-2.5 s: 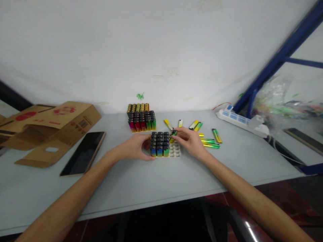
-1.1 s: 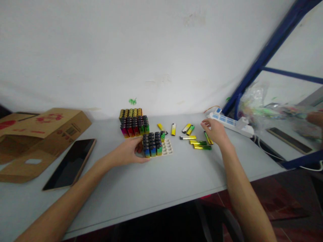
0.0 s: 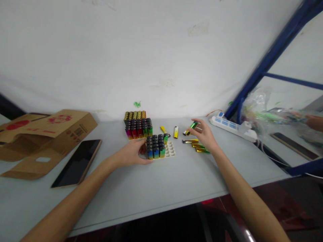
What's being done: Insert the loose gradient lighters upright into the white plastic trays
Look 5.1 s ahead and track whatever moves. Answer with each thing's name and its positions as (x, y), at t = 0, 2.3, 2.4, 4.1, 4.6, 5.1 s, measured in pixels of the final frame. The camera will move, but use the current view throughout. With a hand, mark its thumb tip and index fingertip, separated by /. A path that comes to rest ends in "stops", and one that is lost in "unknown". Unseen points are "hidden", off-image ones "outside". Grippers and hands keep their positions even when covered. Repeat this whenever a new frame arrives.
green-yellow gradient lighter: (193, 126) (168, 141) stops
green-yellow gradient lighter: (210, 141) (210, 141) (210, 141) (206, 128) (194, 134) (188, 131)
right hand: (188, 129)/(191, 122) (167, 144)/(169, 140) (167, 144)/(168, 141) (200, 122)/(201, 126) (185, 128)/(193, 141) (181, 131)/(180, 132)

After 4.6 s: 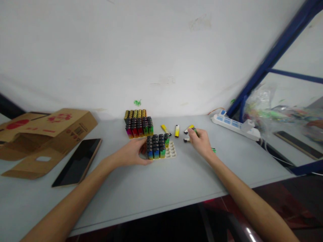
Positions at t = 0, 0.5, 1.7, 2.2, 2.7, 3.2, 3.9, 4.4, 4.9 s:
green-yellow gradient lighter: (196, 132) (189, 130) (168, 144) stops
green-yellow gradient lighter: (203, 145) (203, 145) (203, 145) (203, 145) (200, 144) (196, 132) (192, 130) (194, 133) (189, 130)
right hand: (186, 127)/(194, 140) (183, 129)/(181, 131) (167, 147)/(169, 140) (196, 134)/(195, 134) (202, 149)/(203, 147) (199, 134)/(200, 133) (188, 127)/(188, 131) (186, 131)/(193, 139) (185, 129)/(183, 132)

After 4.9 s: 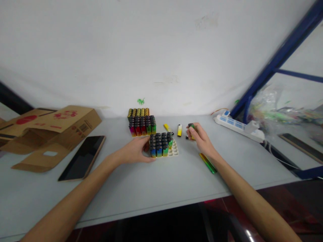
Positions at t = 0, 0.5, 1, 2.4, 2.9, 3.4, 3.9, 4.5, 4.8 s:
green-yellow gradient lighter: (192, 129) (176, 143) (172, 145) (170, 145) (170, 145) (170, 145) (170, 145) (170, 145) hidden
green-yellow gradient lighter: (208, 163) (208, 163) hidden (195, 120) (188, 129) (195, 130) (191, 129) (175, 146) (173, 148)
right hand: (188, 129)/(186, 131) (176, 144)/(176, 139) (172, 147)/(173, 141) (196, 118)/(197, 119) (186, 125)/(184, 127) (186, 125)/(192, 138) (187, 125)/(186, 129) (176, 146)/(175, 140) (175, 150)/(174, 145)

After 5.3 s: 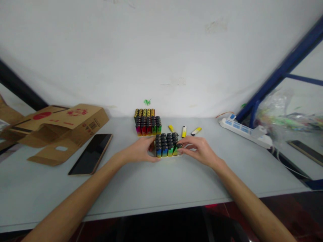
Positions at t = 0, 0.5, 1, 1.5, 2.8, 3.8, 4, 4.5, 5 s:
yellow-silver gradient lighter: (202, 141) (202, 141) (202, 141) (196, 141) (201, 136) (181, 142) stops
left hand: (160, 159)/(158, 149) (161, 159)/(157, 149) (160, 159)/(156, 149) (158, 161)/(156, 150) (158, 163)/(154, 151) stops
right hand: (179, 151)/(178, 146) (176, 151)/(182, 148) (197, 128)/(198, 131) (191, 143)/(193, 141) (188, 132)/(195, 144) (178, 144)/(180, 146) (177, 146)/(175, 145) (200, 135)/(190, 130) (194, 132)/(192, 131)

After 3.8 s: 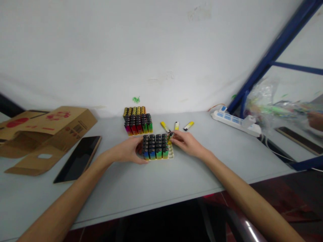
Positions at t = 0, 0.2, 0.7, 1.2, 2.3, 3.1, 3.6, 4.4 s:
yellow-silver gradient lighter: (189, 126) (189, 126) (188, 128) (190, 126) (189, 126) (173, 139) (171, 142) (171, 142)
right hand: (170, 140)/(172, 142) (169, 142)/(168, 141) (193, 130)/(182, 125) (186, 127)/(184, 126) (182, 126)/(184, 127) (173, 140)/(177, 137) (169, 142)/(174, 142) (179, 133)/(176, 134)

